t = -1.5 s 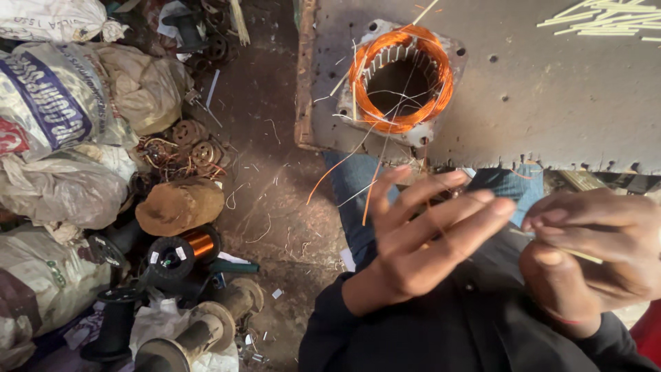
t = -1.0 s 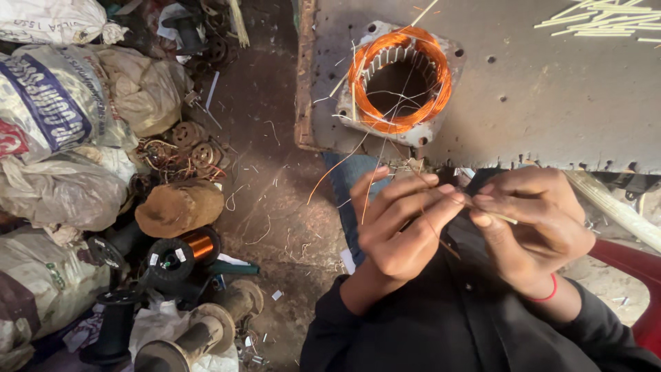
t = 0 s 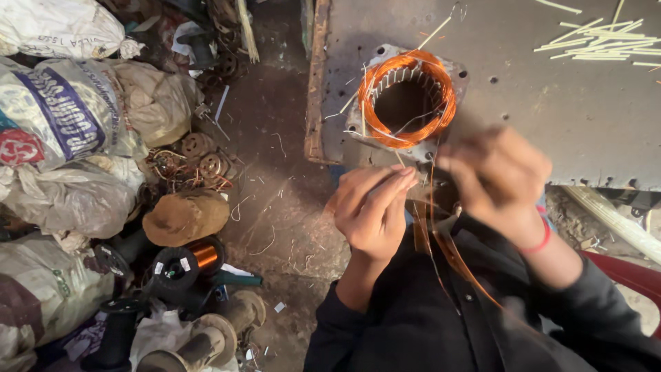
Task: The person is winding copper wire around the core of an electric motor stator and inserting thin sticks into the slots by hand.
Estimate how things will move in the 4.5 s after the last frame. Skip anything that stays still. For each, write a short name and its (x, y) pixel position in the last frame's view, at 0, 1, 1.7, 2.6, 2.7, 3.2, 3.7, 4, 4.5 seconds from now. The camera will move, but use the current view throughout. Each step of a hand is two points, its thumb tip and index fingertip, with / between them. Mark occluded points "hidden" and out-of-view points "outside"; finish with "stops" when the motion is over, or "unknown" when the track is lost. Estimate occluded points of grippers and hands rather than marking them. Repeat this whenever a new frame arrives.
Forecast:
left hand: (411, 175)/(406, 173) (450, 152)/(454, 133) (451, 146)/(451, 141) (445, 151)/(451, 140) (442, 146)/(453, 140) (445, 147)/(452, 138) (449, 144)/(456, 135) (446, 146)/(457, 135) (446, 139)/(455, 132)
right hand: (444, 161)/(445, 156) (499, 150)/(510, 141) (527, 158)/(536, 150) (563, 217)/(571, 205) (551, 229)/(559, 221) (541, 279)/(533, 281) (529, 295)/(512, 262) (527, 282)/(507, 263) (529, 284)/(506, 259)

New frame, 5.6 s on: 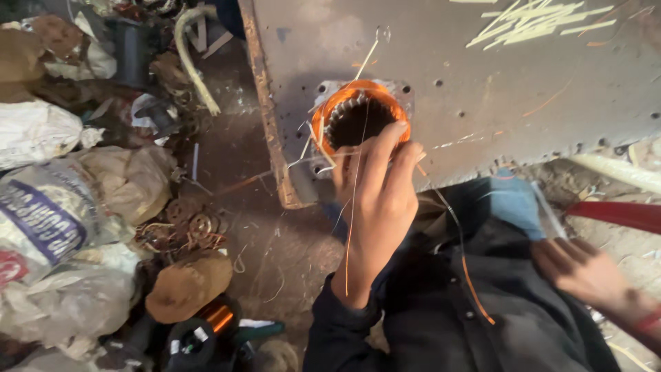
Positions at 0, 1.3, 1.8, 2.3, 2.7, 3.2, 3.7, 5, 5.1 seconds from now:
motor stator with copper windings: (360, 124) (371, 127) (375, 137) (366, 125) (362, 133) stops
left hand: (401, 158)/(412, 148) (421, 155)/(422, 148) (432, 162)/(429, 158) (413, 153)/(422, 148) (424, 174)/(417, 156) (399, 170)/(404, 158) (401, 169)/(406, 157) (410, 172)/(408, 152) (414, 173)/(410, 153)
right hand: (556, 270)/(535, 248) (596, 337)/(606, 328) (567, 309)/(578, 299) (546, 216)/(564, 201) (451, 163)/(444, 159) (446, 178)/(440, 182) (433, 188)/(428, 177) (491, 180)/(493, 160) (482, 178)/(487, 151)

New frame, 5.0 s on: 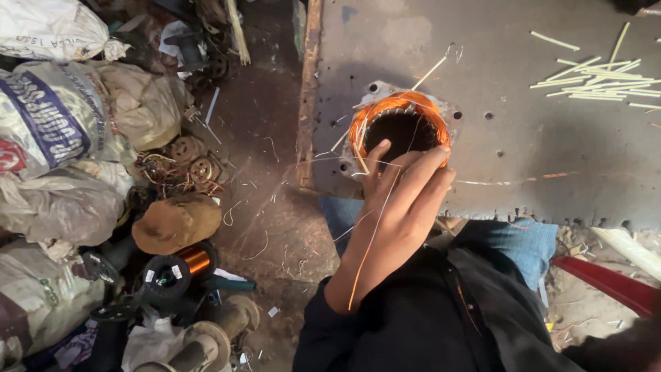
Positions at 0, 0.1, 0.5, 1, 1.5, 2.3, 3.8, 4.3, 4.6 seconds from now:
left hand: (440, 191)/(446, 171) (444, 194)/(447, 173) (456, 211)/(442, 183) (446, 189)/(446, 178) (455, 207)/(446, 186) (452, 189)/(448, 183) (459, 202)/(460, 177) (408, 231)/(415, 231) (397, 238)/(401, 233)
right hand: (514, 225)/(523, 206) (510, 220)/(525, 196) (467, 203)/(471, 198) (465, 197)/(467, 192) (459, 190)/(457, 185) (474, 200)/(479, 188) (506, 188)/(504, 189) (473, 209)/(490, 188) (455, 188)/(461, 179)

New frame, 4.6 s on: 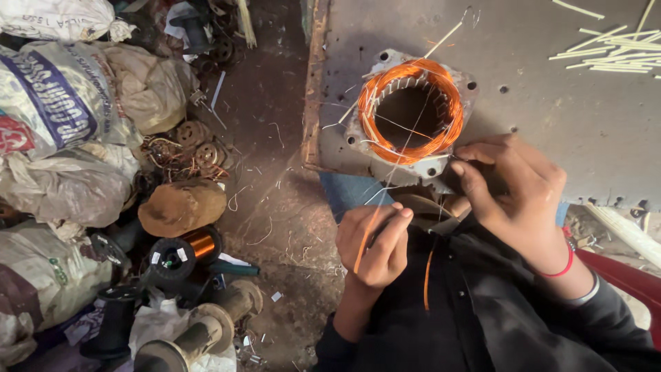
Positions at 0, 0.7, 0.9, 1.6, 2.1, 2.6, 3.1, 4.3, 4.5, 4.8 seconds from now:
thin cream insulating sleeve: (437, 157) (437, 158) (435, 155) (394, 160) stops
thin cream insulating sleeve: hidden hidden hidden hidden hidden hidden (490, 228) (466, 228) (486, 228) (492, 232)
left hand: (403, 215)/(407, 209) (396, 213)/(397, 210) (397, 207)/(399, 201) (383, 205)/(383, 191) (342, 256)/(340, 248) (402, 250)/(405, 236) (455, 230)/(441, 224) (467, 246)/(429, 224) (451, 233)/(431, 221) (443, 243)/(431, 235)
right hand: (464, 165)/(470, 154) (471, 146)/(473, 170) (492, 131)/(477, 166) (577, 118)/(573, 116) (577, 69)/(570, 66) (547, 212)/(550, 205) (513, 226)/(506, 222) (483, 226)/(471, 224) (505, 231)/(488, 225) (512, 240)/(494, 229)

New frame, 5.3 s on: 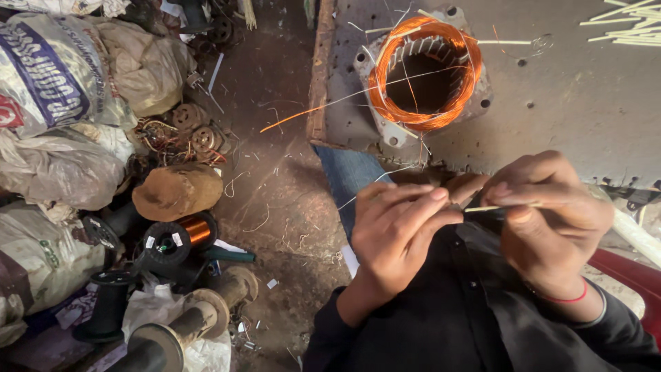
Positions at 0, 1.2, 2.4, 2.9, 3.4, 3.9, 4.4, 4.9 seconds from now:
thin cream insulating sleeve: (501, 207) (422, 154) (412, 156) (429, 165) stops
left hand: (456, 216)/(438, 195) (431, 184)/(437, 173) (433, 187)/(426, 183) (390, 163)/(412, 136) (402, 170)/(424, 155) (405, 121)/(401, 105) (398, 126)/(392, 119) (550, 233)/(569, 228)
right hand: (511, 215)/(497, 202) (453, 200)/(449, 186) (490, 229)/(496, 213) (617, 80)/(624, 74) (618, 38)/(614, 34) (617, 35)/(613, 26) (625, 76)/(636, 62) (644, 234)/(640, 226)

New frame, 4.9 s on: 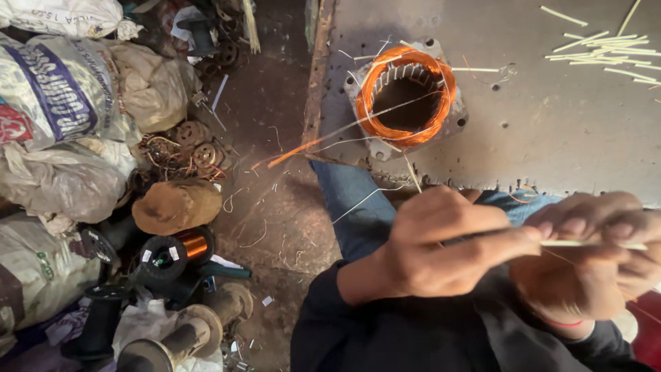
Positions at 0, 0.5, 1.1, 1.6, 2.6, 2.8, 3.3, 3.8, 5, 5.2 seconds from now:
thin cream insulating sleeve: (589, 244) (607, 278) (581, 240) (564, 235) (519, 245) (490, 255) (395, 160) (391, 152) (419, 143) hidden
left hand: (521, 243)/(535, 238) (547, 268)/(543, 253) (517, 253)/(515, 238) (513, 247)/(510, 234) (486, 236)/(477, 224) (466, 226)/(460, 226) (409, 175)/(412, 172) (399, 165)/(382, 163) (453, 154)/(451, 140) (450, 159)/(462, 148)
right hand: (613, 247)/(609, 239) outside/(642, 267) (612, 245)/(585, 246) (593, 241)/(572, 239) (523, 247)/(527, 229) (498, 273)/(498, 282) (437, 320)/(453, 327) (436, 159)/(440, 146) (487, 166)/(494, 168) (493, 181)/(502, 179)

